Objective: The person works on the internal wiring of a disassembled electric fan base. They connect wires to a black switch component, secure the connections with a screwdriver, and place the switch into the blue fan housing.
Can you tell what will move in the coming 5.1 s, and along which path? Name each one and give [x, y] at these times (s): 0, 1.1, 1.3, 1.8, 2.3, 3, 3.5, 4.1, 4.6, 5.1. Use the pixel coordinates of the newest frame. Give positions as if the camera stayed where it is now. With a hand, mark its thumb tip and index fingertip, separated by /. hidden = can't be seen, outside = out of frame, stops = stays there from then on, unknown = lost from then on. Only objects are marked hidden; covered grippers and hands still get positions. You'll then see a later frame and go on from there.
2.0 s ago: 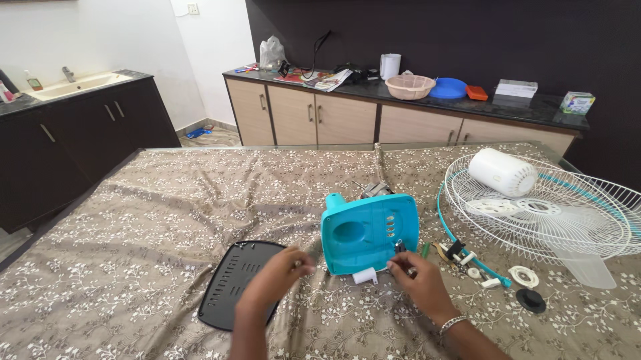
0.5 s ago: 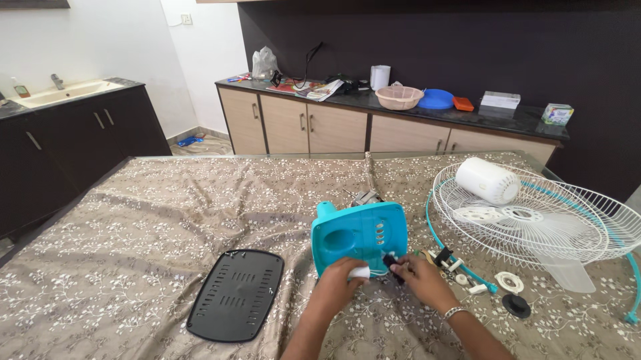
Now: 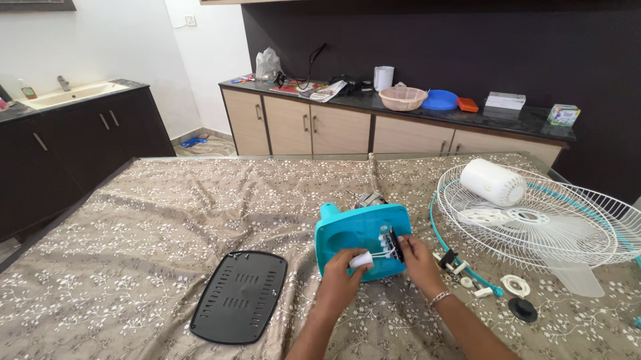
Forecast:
black switch block: [396, 245] [386, 240] stops
white cylindrical capacitor: [361, 260] [355, 257] [353, 254] [354, 256] [355, 254] [355, 255] [349, 254] stops
left hand: [370, 267]/[364, 253] [362, 262]/[356, 251] [355, 259]/[352, 243] [354, 263]/[355, 248] stops
right hand: [401, 239]/[397, 244] [395, 239]/[395, 237] [403, 250]/[390, 247] [371, 271]/[367, 268] [372, 278]/[372, 270] [378, 288]/[374, 279] [366, 265]/[363, 261] stops

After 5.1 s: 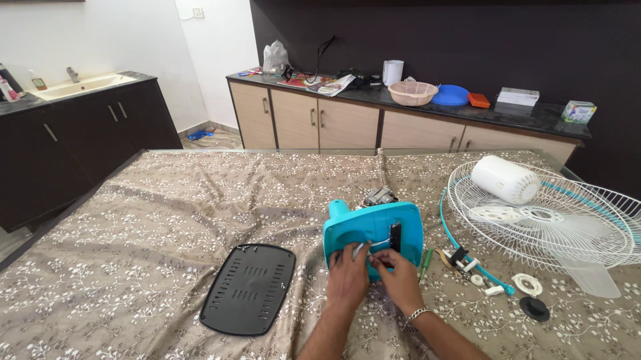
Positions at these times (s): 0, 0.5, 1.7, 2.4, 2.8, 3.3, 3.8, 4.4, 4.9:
green-handled screwdriver: [427, 260] [427, 260] [424, 248] [394, 268] [385, 282] stops
right hand: [374, 261]/[373, 259] [377, 256]/[384, 256] [423, 253]/[421, 243] [388, 274]/[390, 259] [384, 285]/[381, 276] [387, 285]/[384, 274] [385, 285]/[383, 275] stops

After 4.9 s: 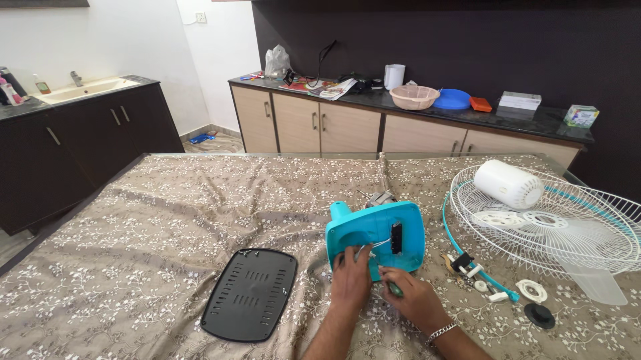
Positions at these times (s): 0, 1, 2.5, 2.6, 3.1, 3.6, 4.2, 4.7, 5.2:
right hand: [384, 288]/[386, 277] [386, 282]/[392, 276] [386, 286]/[394, 282] [387, 287]/[395, 283] [388, 289]/[396, 286] [387, 284]/[398, 284] [390, 280]/[402, 283] [393, 283]/[405, 275] [390, 283]/[401, 280]

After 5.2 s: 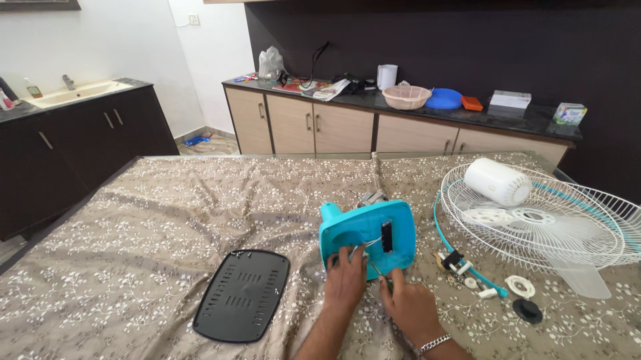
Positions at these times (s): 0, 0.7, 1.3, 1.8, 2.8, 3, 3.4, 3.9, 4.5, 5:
green-handled screwdriver: [383, 278] [383, 275] [386, 267] [385, 265] [387, 264] [386, 261] [386, 264] [382, 260] stops
left hand: [365, 261]/[362, 246] [330, 241]/[320, 234] [335, 246]/[327, 234] [342, 250]/[334, 234] [346, 251]/[337, 235] [348, 251]/[337, 236] [349, 252]/[337, 236] [347, 252]/[335, 236] stops
right hand: [381, 282]/[392, 279] [380, 281]/[392, 271] [390, 268]/[389, 275] [388, 270]/[390, 273] [392, 262]/[384, 273] [389, 268]/[393, 266] [387, 262]/[379, 265] [383, 267]/[389, 270] [384, 264]/[388, 263] [381, 262]/[387, 265]

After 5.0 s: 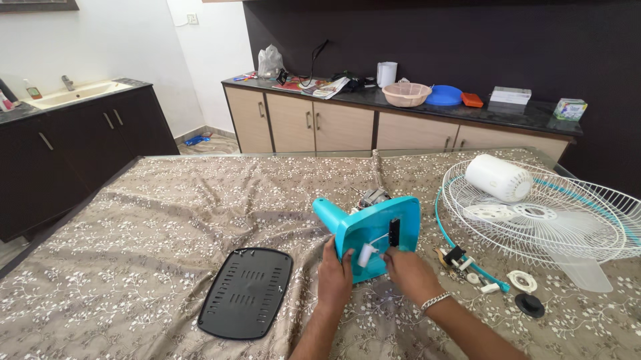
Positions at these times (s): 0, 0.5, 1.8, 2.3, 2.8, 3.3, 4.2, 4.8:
green-handled screwdriver: [382, 256] [398, 279] [451, 308] [450, 303] [449, 299] [449, 299] hidden hidden
left hand: [349, 249]/[335, 234] [342, 246]/[331, 233] [278, 290]/[274, 288] [276, 274]/[270, 275] [380, 290]/[376, 278] [298, 279]/[293, 274] [294, 271]/[291, 270] [288, 268]/[284, 265]
right hand: [384, 258]/[391, 261] [385, 256]/[378, 266] [425, 278]/[433, 269] [401, 268]/[404, 276] [393, 280]/[375, 287] [394, 276]/[385, 278] [421, 257]/[407, 263] [417, 258]/[408, 269]

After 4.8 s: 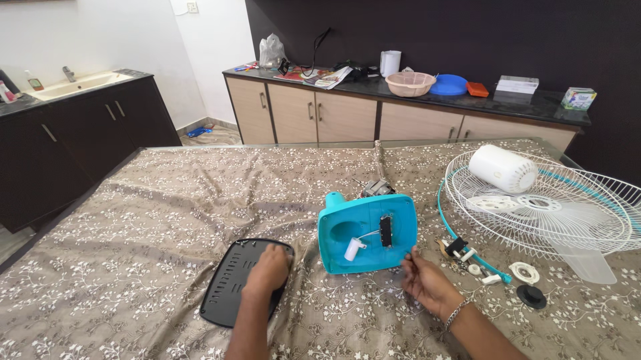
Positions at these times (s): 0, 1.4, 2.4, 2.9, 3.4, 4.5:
left hand: [287, 258]/[283, 255] [386, 229]/[378, 220] [382, 219]/[380, 217] [382, 219]/[381, 218] [382, 221]/[381, 219] [392, 225]/[382, 217]
right hand: [416, 247]/[407, 259] [413, 238]/[419, 235] [406, 243]/[413, 240] [397, 251]/[397, 245] stops

